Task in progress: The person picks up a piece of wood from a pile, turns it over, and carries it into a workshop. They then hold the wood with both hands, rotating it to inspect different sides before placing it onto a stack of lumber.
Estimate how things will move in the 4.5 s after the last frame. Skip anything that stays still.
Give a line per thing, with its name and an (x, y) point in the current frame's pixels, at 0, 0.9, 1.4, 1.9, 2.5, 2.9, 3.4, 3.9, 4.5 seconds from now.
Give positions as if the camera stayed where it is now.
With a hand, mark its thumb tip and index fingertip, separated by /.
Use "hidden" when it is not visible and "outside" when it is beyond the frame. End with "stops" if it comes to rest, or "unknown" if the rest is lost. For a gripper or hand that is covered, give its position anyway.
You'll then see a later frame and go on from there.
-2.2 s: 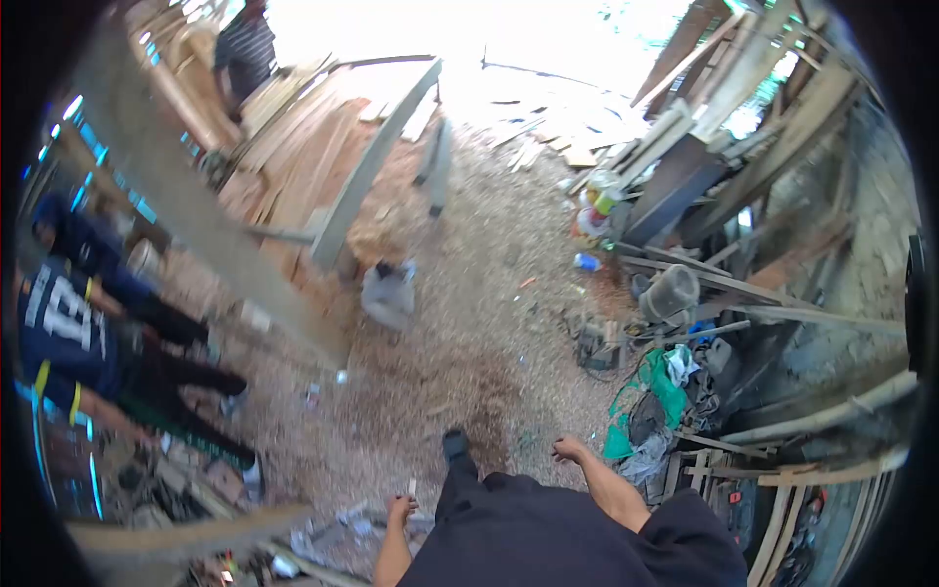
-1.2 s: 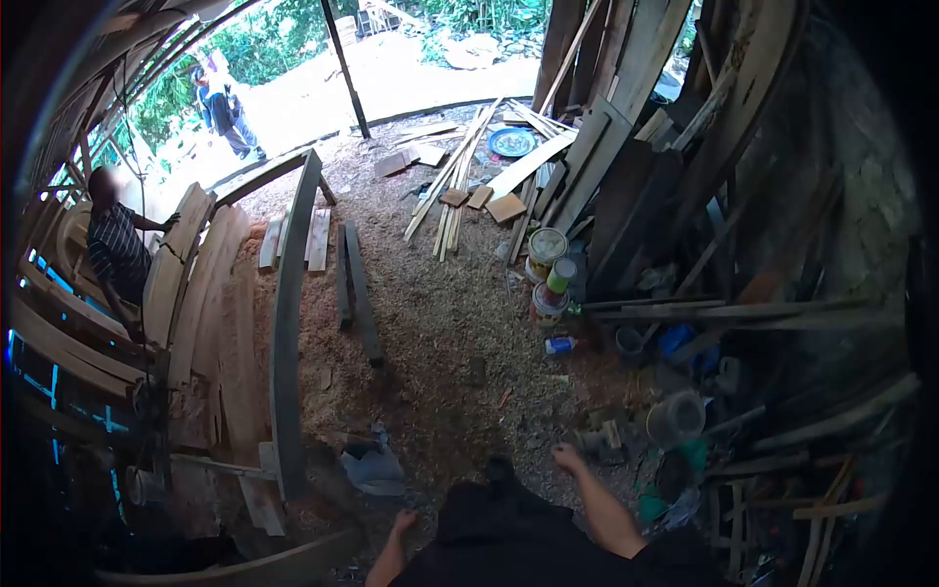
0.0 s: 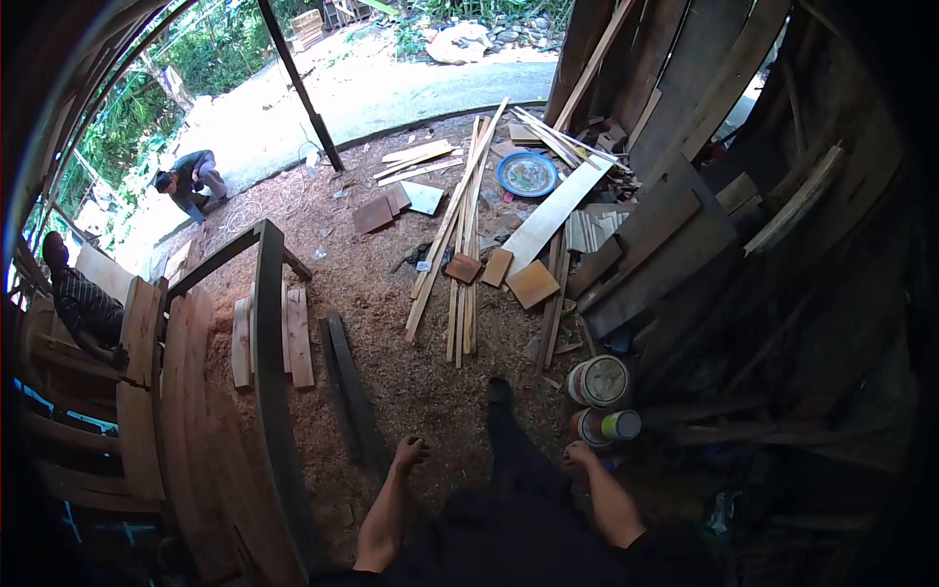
left hand: (421, 441)/(422, 442) (378, 262)/(379, 267) (403, 177)/(403, 183) (462, 110)/(461, 114) (485, 116)/(483, 120) (538, 125)/(537, 127) (562, 192)/(566, 192) (567, 204)/(569, 203) (575, 210)/(572, 212)
right hand: (565, 448)/(562, 450) (516, 282)/(518, 288) (498, 229)/(500, 237) (534, 141)/(536, 146) (518, 168)/(516, 173) (523, 162)/(524, 170) (552, 217)/(555, 221) (565, 238)/(572, 245) (568, 237)/(569, 243)

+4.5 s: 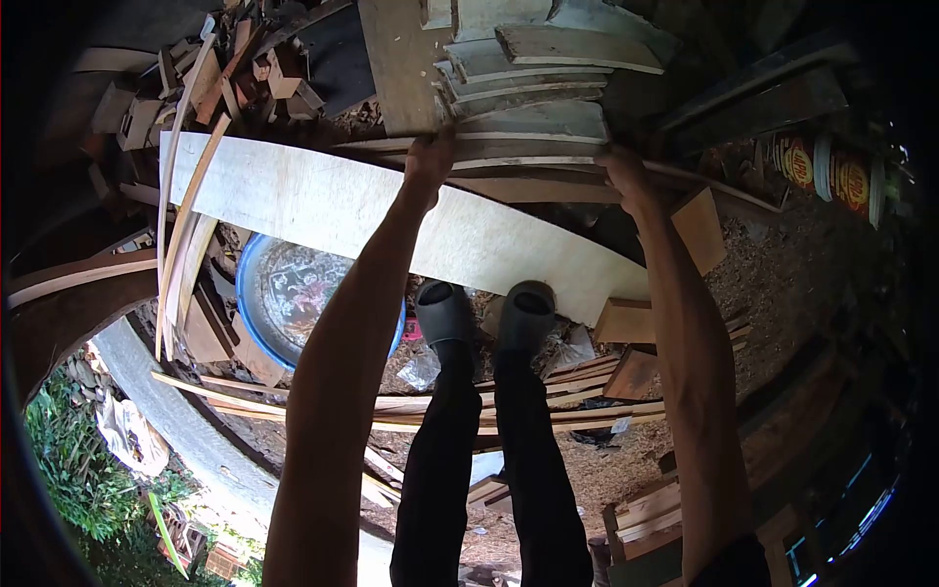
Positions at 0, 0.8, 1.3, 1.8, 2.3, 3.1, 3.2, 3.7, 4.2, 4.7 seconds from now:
short white-painted wooden board: (525, 148) (580, 519) hidden hidden hidden hidden hidden hidden hidden hidden
left hand: (448, 132)/(444, 140) (372, 554)/(372, 509) unknown
right hand: (597, 158)/(600, 153) (722, 526)/(723, 471) unknown

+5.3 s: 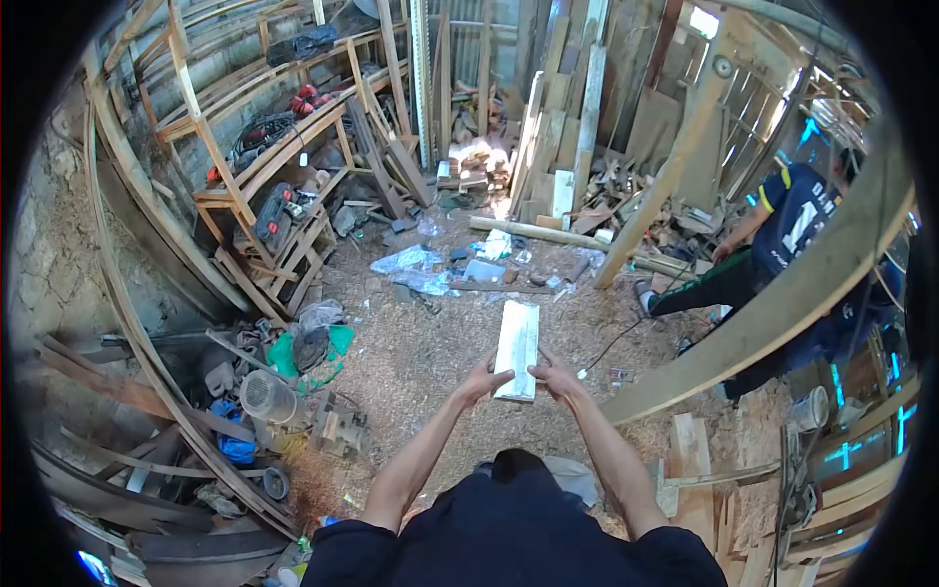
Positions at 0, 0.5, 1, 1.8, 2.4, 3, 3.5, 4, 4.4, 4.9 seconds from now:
short white-painted wooden board: (516, 349) (458, 272) (446, 203) (439, 155) (435, 130) (436, 127) (436, 146) (440, 175) stops
left hand: (512, 375)/(504, 352) (459, 271)/(448, 263) (442, 194)/(433, 196) (429, 143)/(428, 145) (433, 120)/(430, 123) (433, 116)/(430, 120) (433, 140)/(430, 143) (437, 171)/(434, 171) (439, 174)/(435, 176) (438, 180)/(438, 183)
right hand: (531, 369)/(532, 348) (472, 268)/(472, 255) (455, 190)/(457, 184) (441, 141)/(446, 140) (438, 114)/(439, 115) (440, 115)/(441, 116) (439, 137)/(442, 139) (443, 170)/(445, 169) (446, 177)/(449, 180) (444, 180)/(443, 182)

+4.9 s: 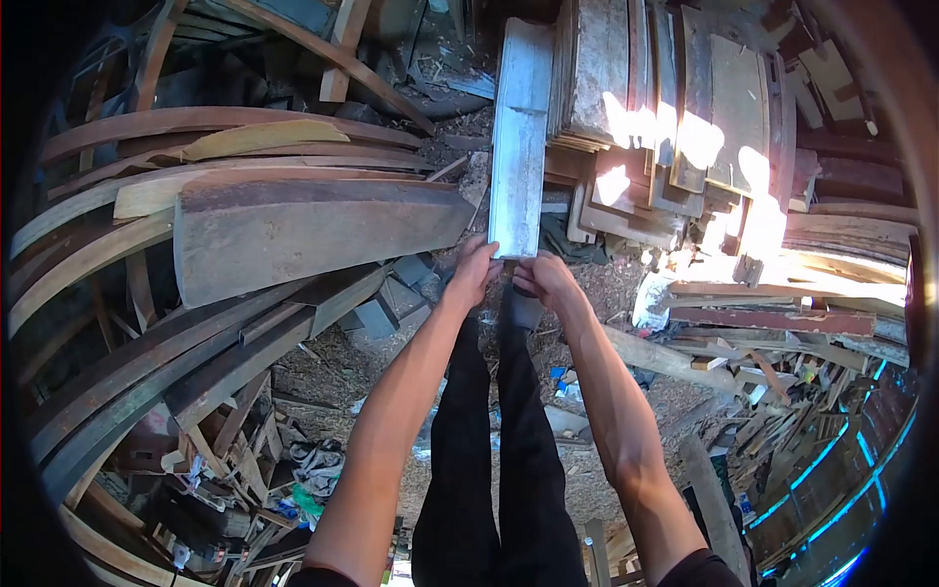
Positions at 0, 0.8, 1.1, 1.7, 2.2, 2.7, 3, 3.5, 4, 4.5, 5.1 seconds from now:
short white-painted wooden board: (516, 182) (524, 96) (526, 86) (525, 82) (525, 82) (525, 82) hidden hidden hidden hidden hidden
left hand: (497, 245)/(495, 236) (505, 143)/(505, 142) (513, 135)/(517, 135) (456, 344)/(458, 335) (373, 555)/(368, 545) outside outside outside outside outside outside
right hand: (525, 258)/(518, 255) (533, 177)/(535, 157) (537, 166)/(540, 147) (556, 361)/(546, 364) (640, 536)/(624, 521) outside outside outside outside outside outside

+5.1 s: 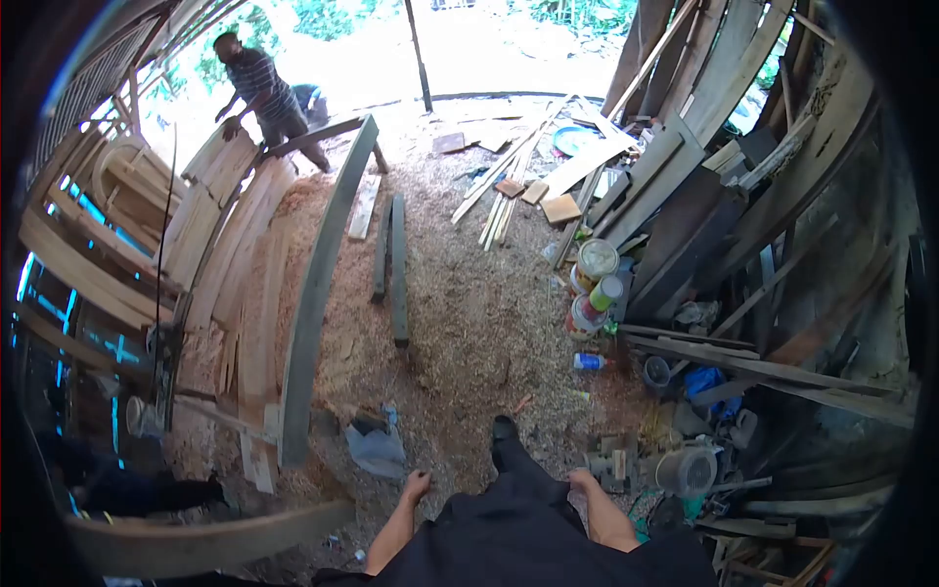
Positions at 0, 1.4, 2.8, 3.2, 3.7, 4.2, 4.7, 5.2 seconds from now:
left hand: (431, 476)/(432, 477) (421, 214)/(421, 219) (477, 93)/(477, 97) (493, 82)/(491, 86) (555, 75)/(555, 79) (568, 96)/(569, 98) (588, 144)/(588, 145) (607, 175)/(607, 176)
right hand: (565, 470)/(562, 471) (521, 227)/(520, 231) (536, 116)/(536, 119) (546, 95)/(543, 96) (563, 99)/(562, 104) (551, 108)/(549, 112) (584, 167)/(584, 170) (600, 190)/(599, 197)

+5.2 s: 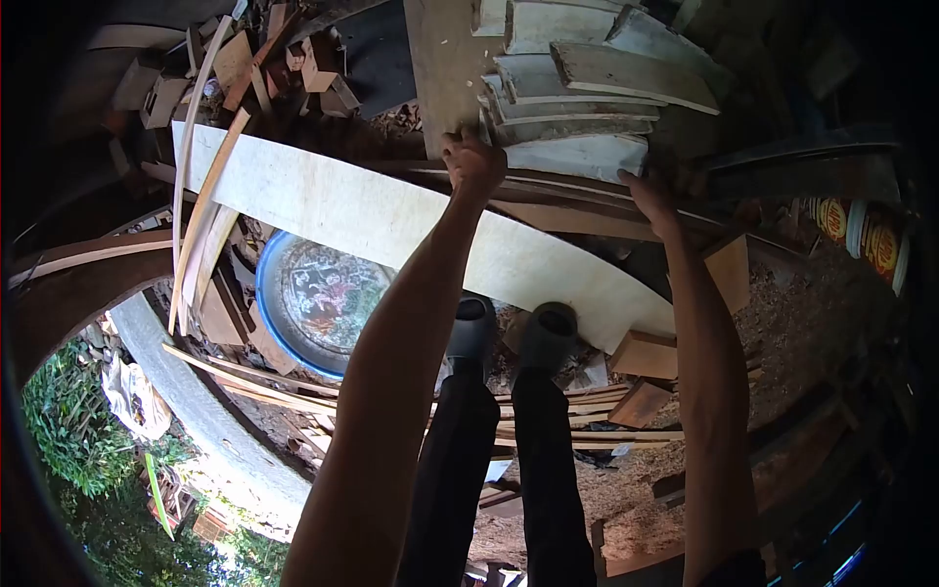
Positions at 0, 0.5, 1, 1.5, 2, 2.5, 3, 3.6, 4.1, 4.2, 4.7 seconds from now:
short white-painted wooden board: (569, 157) (554, 192) outside hidden hidden hidden hidden hidden hidden hidden hidden
left hand: (475, 144)/(472, 140) (464, 189)/(463, 182) outside/(293, 558) unknown
right hand: (625, 172)/(639, 166) (638, 214)/(643, 225) outside unknown

